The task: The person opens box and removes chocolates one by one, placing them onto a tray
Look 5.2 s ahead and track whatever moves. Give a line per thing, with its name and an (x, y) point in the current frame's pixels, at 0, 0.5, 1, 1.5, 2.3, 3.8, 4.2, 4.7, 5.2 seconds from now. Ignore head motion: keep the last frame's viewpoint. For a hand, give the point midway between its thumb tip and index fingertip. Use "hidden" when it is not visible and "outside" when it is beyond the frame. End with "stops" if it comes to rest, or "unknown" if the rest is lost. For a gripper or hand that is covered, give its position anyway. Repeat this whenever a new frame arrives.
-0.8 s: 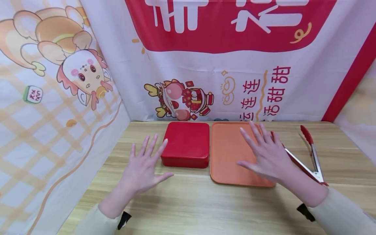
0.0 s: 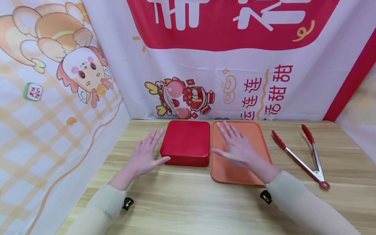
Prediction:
right hand: (212, 136) (205, 139) (203, 142) (201, 145) stops

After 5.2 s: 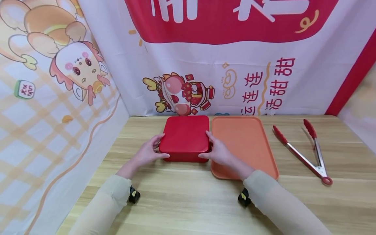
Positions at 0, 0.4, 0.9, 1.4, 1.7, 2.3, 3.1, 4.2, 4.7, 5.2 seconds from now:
red square box lid: (186, 134) (185, 134) (185, 134) (184, 132) (184, 130) (184, 131) (183, 134) (178, 161) (177, 177) (177, 190)
right hand: (199, 141) (199, 142) (199, 140) (199, 133) (201, 132) (201, 129) (200, 130) (199, 155) (198, 168) (200, 179)

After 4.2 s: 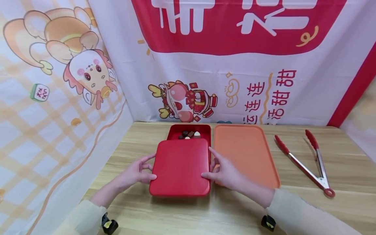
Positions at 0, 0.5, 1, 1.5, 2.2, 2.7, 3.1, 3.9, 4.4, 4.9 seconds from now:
red square box lid: (181, 166) (179, 182) (179, 194) stops
left hand: (154, 165) (152, 174) (153, 183) (155, 185) (156, 183) (156, 183) (153, 178) (157, 153) (163, 147) (165, 145)
right hand: (201, 160) (200, 173) (201, 184) (201, 185) (202, 185) (201, 184) (202, 182) (214, 163) (222, 156) (236, 153)

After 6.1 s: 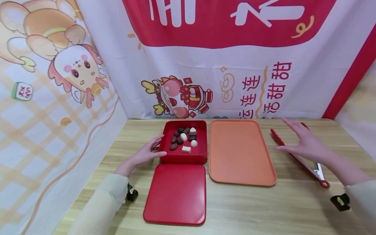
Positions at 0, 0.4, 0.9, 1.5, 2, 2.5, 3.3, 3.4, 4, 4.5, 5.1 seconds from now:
red and steel tongs: (306, 160) (306, 160) (306, 160) (306, 160) (303, 155) (303, 153) (305, 134) (302, 129) (274, 119) (254, 121) (230, 114)
right hand: (276, 133) (292, 133) (303, 137) (305, 146) (301, 150) (301, 152) (303, 141) (302, 137) (276, 125) (256, 125) (234, 117)

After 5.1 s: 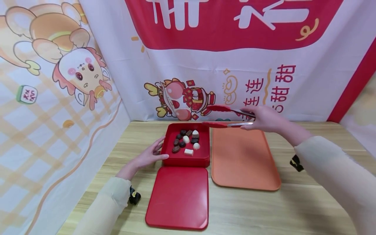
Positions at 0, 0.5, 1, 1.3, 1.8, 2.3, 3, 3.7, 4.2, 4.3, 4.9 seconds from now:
red and steel tongs: (234, 118) (213, 132) (207, 141) (207, 142) (207, 143) (207, 141) (213, 131) (230, 124) (242, 124) (244, 124) (247, 124)
white rectangular chocolate: (189, 152) (189, 152) (189, 152) (189, 152) (188, 151) (187, 149) (192, 138) (205, 128) (218, 127) (220, 127) (226, 126)
right hand: (237, 120) (217, 131) (213, 141) (212, 143) (212, 144) (212, 141) (219, 131) (235, 124) (246, 124) (249, 124) (252, 124)

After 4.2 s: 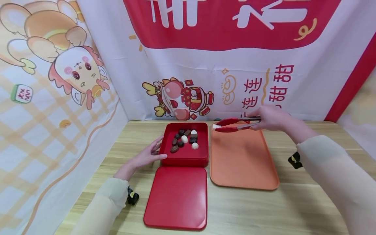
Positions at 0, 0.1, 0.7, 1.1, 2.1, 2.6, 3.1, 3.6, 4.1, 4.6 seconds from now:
red and steel tongs: (240, 124) (242, 124) (246, 124) (243, 124) (243, 125) (241, 122) (238, 118) (225, 122) (209, 130) (195, 138)
white rectangular chocolate: (216, 127) (218, 126) (224, 126) (222, 126) (222, 127) (222, 127) (222, 128) (222, 128) (222, 128) hidden
right hand: (245, 124) (247, 124) (250, 124) (246, 123) (245, 123) (245, 121) (242, 117) (230, 121) (213, 129) (203, 136)

